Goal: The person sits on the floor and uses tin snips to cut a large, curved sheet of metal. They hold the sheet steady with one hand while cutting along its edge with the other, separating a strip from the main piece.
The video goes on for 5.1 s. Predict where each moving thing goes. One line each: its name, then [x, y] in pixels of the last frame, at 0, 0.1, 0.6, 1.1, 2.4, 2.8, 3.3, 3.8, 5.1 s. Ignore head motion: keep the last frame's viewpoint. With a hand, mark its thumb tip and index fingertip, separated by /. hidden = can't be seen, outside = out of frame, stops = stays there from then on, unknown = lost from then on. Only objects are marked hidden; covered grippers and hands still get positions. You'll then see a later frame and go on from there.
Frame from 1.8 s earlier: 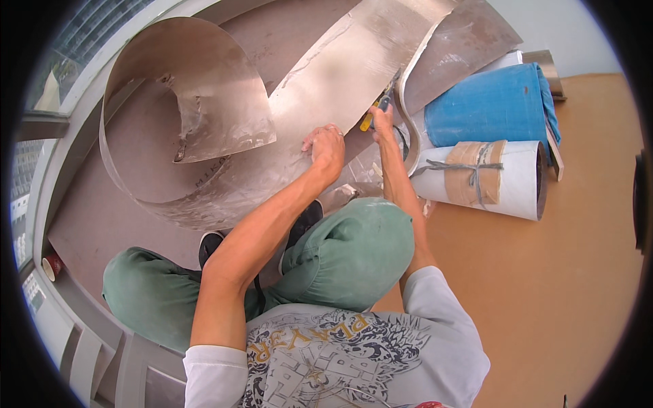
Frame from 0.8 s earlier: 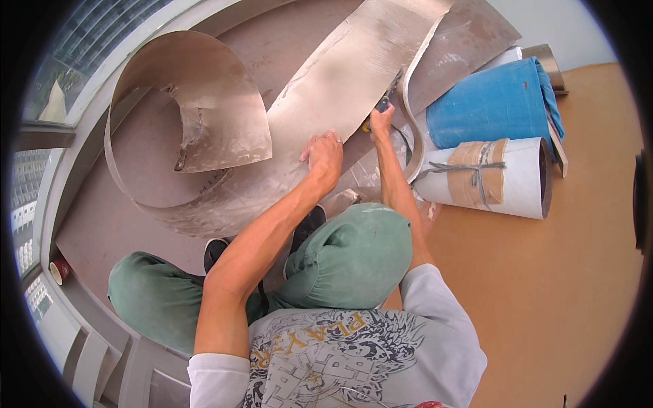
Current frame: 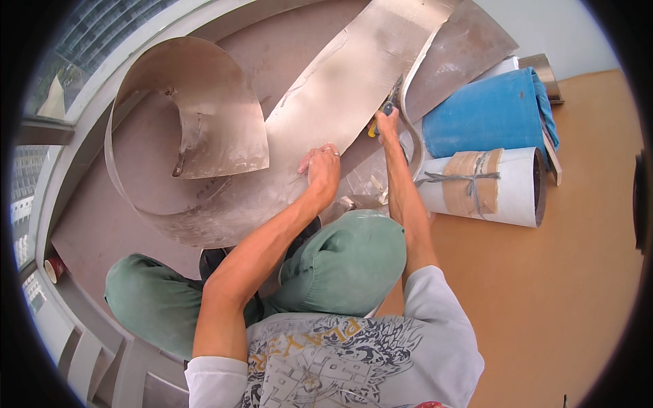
large curled metal sheet: [301, 133] [289, 129] [296, 130] [292, 132] [294, 136] [293, 138] [294, 140] [294, 146] [292, 176]
yellow and grey tin snips: [390, 104] [378, 98] [388, 98] [385, 93] [390, 84] [391, 80] [393, 80] [388, 86] [378, 101]
left hand: [323, 165]/[324, 144] [314, 160]/[314, 141] [321, 164]/[322, 143] [318, 163]/[320, 144] [314, 170]/[320, 147] [313, 171]/[318, 149] [314, 176]/[320, 153] [304, 192]/[310, 168] [292, 231]/[296, 208]
right hand: [373, 112]/[383, 107] [362, 106]/[374, 101] [373, 104]/[383, 102] [372, 97]/[385, 95] [376, 86]/[389, 85] [379, 86]/[390, 84] [380, 82]/[393, 84] [373, 85]/[387, 89] [366, 108]/[373, 102]

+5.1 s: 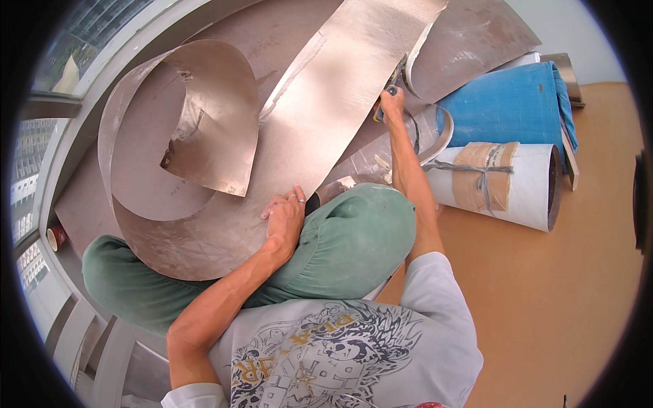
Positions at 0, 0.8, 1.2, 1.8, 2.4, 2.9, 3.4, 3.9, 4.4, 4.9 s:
large curled metal sheet: [294, 153] [293, 145] [294, 140] [296, 140] [296, 141] [293, 117] [279, 124] [242, 162] [246, 148] [241, 157]
yellow and grey tin snips: [393, 86] [387, 80] [390, 75] [396, 73] [398, 69] [401, 73] [370, 95] [334, 111] [339, 110] [341, 106]
left hand: [289, 209]/[296, 187] [279, 212]/[289, 188] [277, 215]/[288, 191] [283, 217]/[295, 191] [283, 215]/[295, 190] [254, 191]/[269, 166] [198, 225]/[215, 210] [168, 272]/[167, 235] [308, 143]/[313, 103] [305, 137]/[310, 111]
right hand: [380, 91]/[388, 86] [375, 83]/[380, 81] [374, 74]/[386, 76] [382, 72]/[390, 74] [386, 72]/[389, 72] [389, 75]/[390, 73] [361, 101]/[360, 100] [320, 122]/[327, 115] [325, 118]/[331, 113] [330, 110]/[337, 106]

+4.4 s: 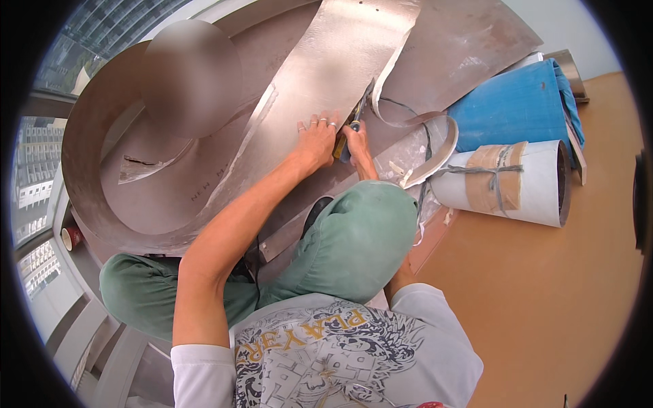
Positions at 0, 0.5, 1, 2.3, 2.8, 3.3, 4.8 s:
large curled metal sheet: [267, 153] [263, 162] [269, 160] [268, 161] [270, 162] [275, 165] [283, 162]
yellow and grey tin snips: [356, 118] [358, 116] [369, 115] [380, 96] [386, 92] [391, 89] [406, 83]
left hand: [327, 149]/[332, 111] [324, 144]/[328, 119] [332, 145]/[338, 119] [329, 143]/[336, 119] [332, 149]/[338, 121] [330, 159]/[342, 127] [332, 160]/[344, 133]
right hand: [342, 127]/[348, 121] [347, 119]/[354, 115] [360, 119]/[366, 114] [368, 99]/[371, 97] [371, 94]/[378, 92] [372, 90]/[386, 91] [393, 88]/[396, 88]

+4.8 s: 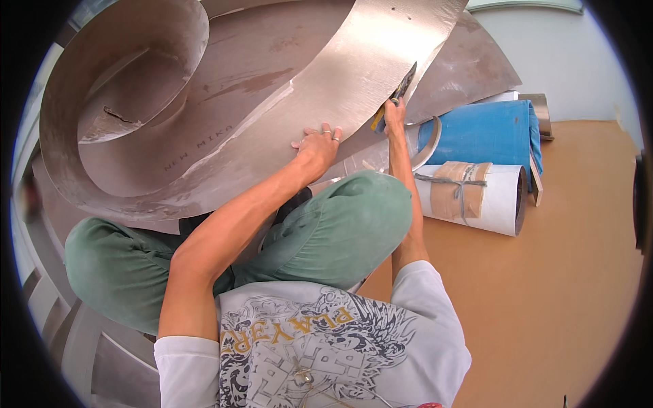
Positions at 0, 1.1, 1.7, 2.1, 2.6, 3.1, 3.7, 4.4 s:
large curled metal sheet: [270, 145] [278, 146] [287, 142] [281, 141] [287, 141] [294, 130] [304, 148] [304, 147]
yellow and grey tin snips: [397, 95] [416, 88] [416, 91] [403, 119] [401, 115] [402, 118] [387, 157] [374, 156]
left hand: [321, 151]/[336, 128] [318, 164]/[341, 133] [319, 161]/[338, 138] [310, 180]/[333, 147] [338, 155]/[360, 127] [322, 147]/[345, 129] [352, 176]/[336, 181] [360, 173]/[368, 152]
right hand: [385, 97]/[386, 97] [404, 88]/[405, 89] [402, 93]/[402, 96] [391, 119]/[392, 121] [391, 114]/[390, 115] [391, 121]/[391, 116] [378, 160]/[367, 156] [366, 159]/[360, 157]

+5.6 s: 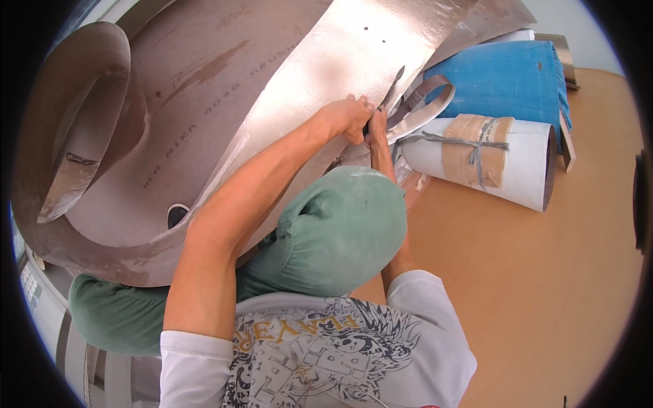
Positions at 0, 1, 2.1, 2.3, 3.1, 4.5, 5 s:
large curled metal sheet: [286, 117] [275, 124] [280, 121] [280, 120] [280, 117] [286, 105] [292, 105]
yellow and grey tin snips: [384, 102] [387, 95] [396, 85] [397, 83] [404, 73] [401, 65] [400, 71]
right hand: [368, 102]/[367, 96] [376, 97]/[375, 90] [384, 84]/[387, 80] [383, 82]/[389, 77] [387, 72]/[396, 68] [389, 68]/[386, 66] [385, 78]/[381, 77]

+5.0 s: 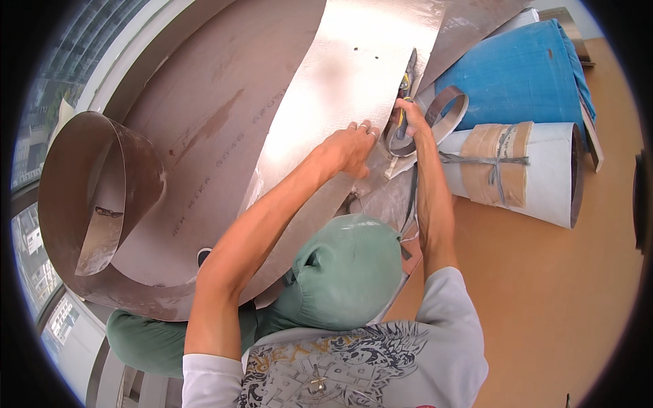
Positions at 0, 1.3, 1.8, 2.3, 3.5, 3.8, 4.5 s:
large curled metal sheet: [298, 148] [324, 134] [318, 127] [296, 132] [328, 46] [161, 41] [119, 341]
yellow and grey tin snips: [406, 90] [402, 103] [400, 99] [372, 106] hidden hidden hidden
left hand: [362, 171]/[371, 130] [326, 47]/[304, 42] [309, 24]/[298, 34] [271, 31]/[261, 41] outside outside unknown
right hand: [392, 100]/[388, 100] [393, 117]/[393, 112] [389, 114]/[384, 107] [366, 121]/[369, 117] unknown

